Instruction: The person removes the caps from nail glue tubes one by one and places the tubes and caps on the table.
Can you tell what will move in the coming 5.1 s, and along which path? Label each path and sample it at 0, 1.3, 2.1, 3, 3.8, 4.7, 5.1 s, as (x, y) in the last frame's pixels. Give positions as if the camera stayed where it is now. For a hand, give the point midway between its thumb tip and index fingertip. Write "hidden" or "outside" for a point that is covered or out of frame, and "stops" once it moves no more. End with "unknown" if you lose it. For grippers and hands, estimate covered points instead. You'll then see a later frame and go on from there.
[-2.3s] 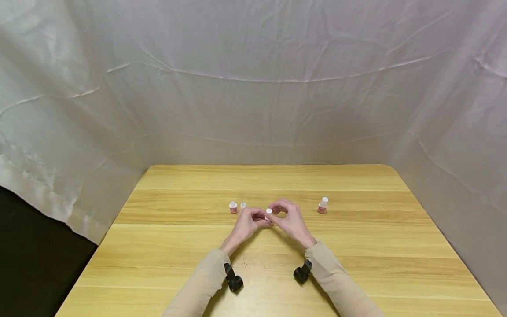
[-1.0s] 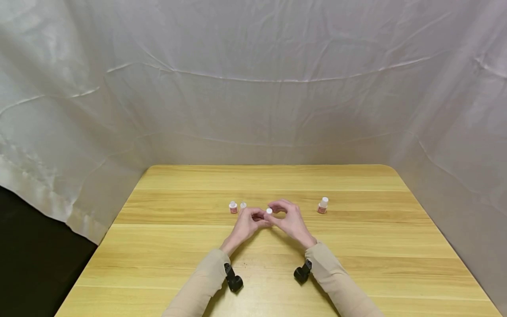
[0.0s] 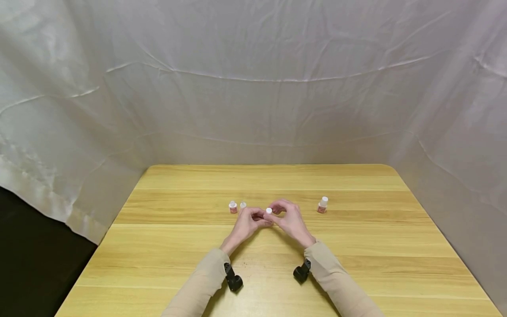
white glue bottle cap: (269, 211) (271, 209) (273, 207) (280, 205) (283, 206) (285, 209) (286, 209)
right hand: (268, 212) (271, 209) (274, 207) (282, 205) (285, 207) stops

